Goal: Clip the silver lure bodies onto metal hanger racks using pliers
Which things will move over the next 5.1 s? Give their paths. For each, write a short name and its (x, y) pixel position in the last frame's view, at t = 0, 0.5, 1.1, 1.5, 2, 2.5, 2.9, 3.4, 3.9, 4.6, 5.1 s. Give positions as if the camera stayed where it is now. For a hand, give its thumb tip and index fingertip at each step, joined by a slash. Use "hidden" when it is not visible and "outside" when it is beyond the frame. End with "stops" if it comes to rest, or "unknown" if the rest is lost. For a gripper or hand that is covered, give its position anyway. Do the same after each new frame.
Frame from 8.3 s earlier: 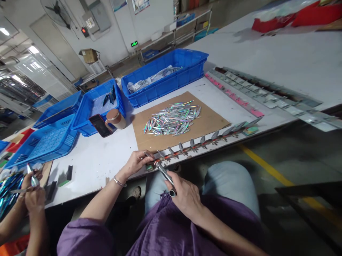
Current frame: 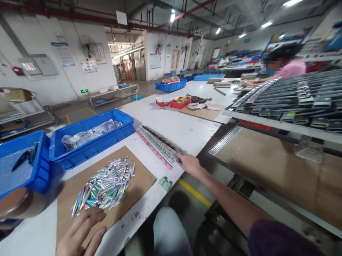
T-shaped metal wrench: (180, 158) (159, 194) (153, 251) (160, 245) (158, 251) (161, 248) (175, 213) (176, 208) (174, 203) stops
gray metal hanger rack: (164, 144) (132, 214) (132, 237) (131, 233) (140, 228) (137, 226) stops
silver lure body: hidden hidden hidden hidden hidden (82, 211) (97, 194) (159, 182) (161, 182) (163, 184) (163, 183)
left hand: (100, 231)/(108, 217) (137, 240)/(135, 214) (133, 228)/(133, 218) (136, 225)/(134, 216) (141, 235)/(133, 217) (81, 215)/(79, 215) (109, 194)/(107, 197) (161, 184)/(161, 185) (162, 184)/(163, 187) stops
right hand: (180, 162)/(176, 155) (174, 200)/(153, 202) (151, 255)/(143, 249) (152, 244)/(148, 241) (150, 252)/(150, 250) (152, 247)/(151, 242) (170, 218)/(169, 212) (179, 203)/(172, 207) (174, 203)/(169, 200) (178, 206)/(171, 199) (175, 195)/(169, 204)

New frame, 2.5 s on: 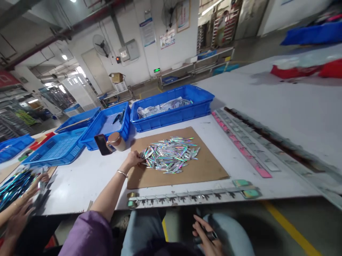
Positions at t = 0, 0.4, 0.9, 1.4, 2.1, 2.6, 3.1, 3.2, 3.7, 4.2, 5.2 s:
T-shaped metal wrench: (206, 229) (246, 216) (250, 212) (250, 207) (249, 206) (249, 205) (242, 200) (258, 210) (258, 234) (244, 224) (233, 211)
silver lure body: (143, 158) (158, 149) (236, 173) (240, 173) (243, 177) (243, 177) (237, 177) stops
silver lure body: hidden hidden hidden hidden hidden hidden hidden hidden (170, 150) (170, 139) (197, 164)
left hand: (142, 160)/(141, 159) (167, 155)/(164, 156) (236, 175)/(234, 177) (237, 177)/(236, 179) (240, 179)/(239, 182) (238, 179)/(238, 183) (238, 183)/(235, 184) (238, 185)/(236, 185) (167, 155)/(168, 156) (173, 141)/(170, 142) (199, 167)/(197, 168)
right hand: (196, 220)/(194, 216) (235, 215)/(234, 210) (261, 213)/(243, 208) (249, 206)/(240, 198) (256, 213)/(245, 200) (257, 200)/(239, 202) (258, 216)/(242, 199) (250, 207)/(241, 200) (253, 227)/(244, 220) (240, 219)/(232, 212) (241, 210)/(230, 207)

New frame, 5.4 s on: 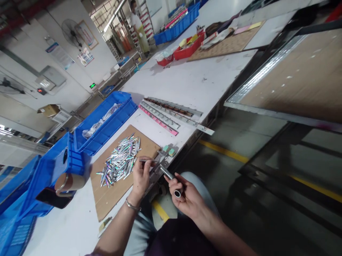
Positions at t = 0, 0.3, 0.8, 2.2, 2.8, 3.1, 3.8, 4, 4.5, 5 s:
T-shaped metal wrench: (171, 178) (169, 177) (170, 176) hidden (168, 189) (165, 188) (166, 186) (167, 186) stops
silver lure body: (146, 161) (149, 161) (150, 161) (157, 162) stops
silver lure body: hidden hidden hidden hidden (136, 170) (143, 171) (144, 171) (145, 171) (149, 169) (148, 170)
left hand: (148, 160)/(150, 161) (151, 160)/(153, 162) (153, 161)/(155, 162) (134, 146)/(135, 147) (140, 168)/(139, 169) (145, 171)/(144, 173) (147, 171)/(148, 172) (148, 171)/(149, 172) (153, 172)/(154, 172) (151, 171)/(153, 172)

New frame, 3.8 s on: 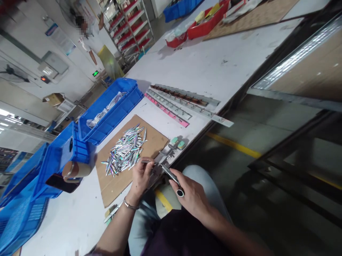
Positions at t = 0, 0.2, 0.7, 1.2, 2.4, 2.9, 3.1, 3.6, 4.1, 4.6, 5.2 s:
T-shaped metal wrench: (173, 178) (173, 178) (179, 177) (176, 178) hidden (167, 186) (164, 185) (166, 187) (167, 187) (169, 186) (166, 196)
silver lure body: hidden hidden hidden hidden (133, 160) (142, 169) (144, 170) (147, 168) stops
left hand: (153, 162)/(154, 163) (154, 162)/(155, 163) (159, 164)/(160, 164) (157, 163)/(160, 163) (141, 157)/(142, 160) (147, 169)/(149, 171) (148, 170)/(151, 172) (150, 171)/(153, 172) (151, 171)/(153, 174) (129, 153)/(131, 154) (120, 164)/(127, 162)

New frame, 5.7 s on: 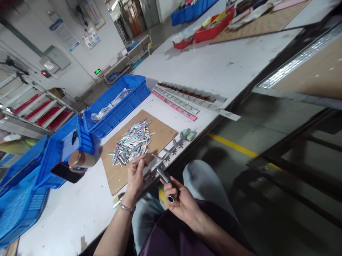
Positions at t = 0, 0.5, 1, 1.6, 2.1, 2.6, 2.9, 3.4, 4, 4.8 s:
T-shaped metal wrench: (166, 182) (168, 181) (170, 179) (166, 175) (172, 176) (175, 182) (166, 189) (161, 189) (163, 189) (159, 183)
silver lure body: (139, 159) (148, 163) (152, 164) stops
silver lure body: hidden hidden hidden hidden hidden (126, 141) (114, 155) (140, 168) (144, 171) (145, 170)
left hand: (144, 160)/(145, 156) (152, 165)/(154, 165) (155, 167)/(156, 167) (157, 167)/(157, 166) (143, 150)/(147, 150) (131, 142)/(133, 140) (125, 155)/(129, 153) (144, 171)/(146, 170) (148, 173)/(150, 174) (148, 173)/(150, 174)
right hand: (168, 178)/(163, 180) (169, 183)/(165, 175) (171, 181)/(168, 175) (173, 182)/(165, 175) (169, 176)/(166, 177) (169, 181)/(169, 181) (169, 184)/(168, 189) (163, 185)/(158, 187) (166, 183)/(160, 186) (169, 189)/(159, 181)

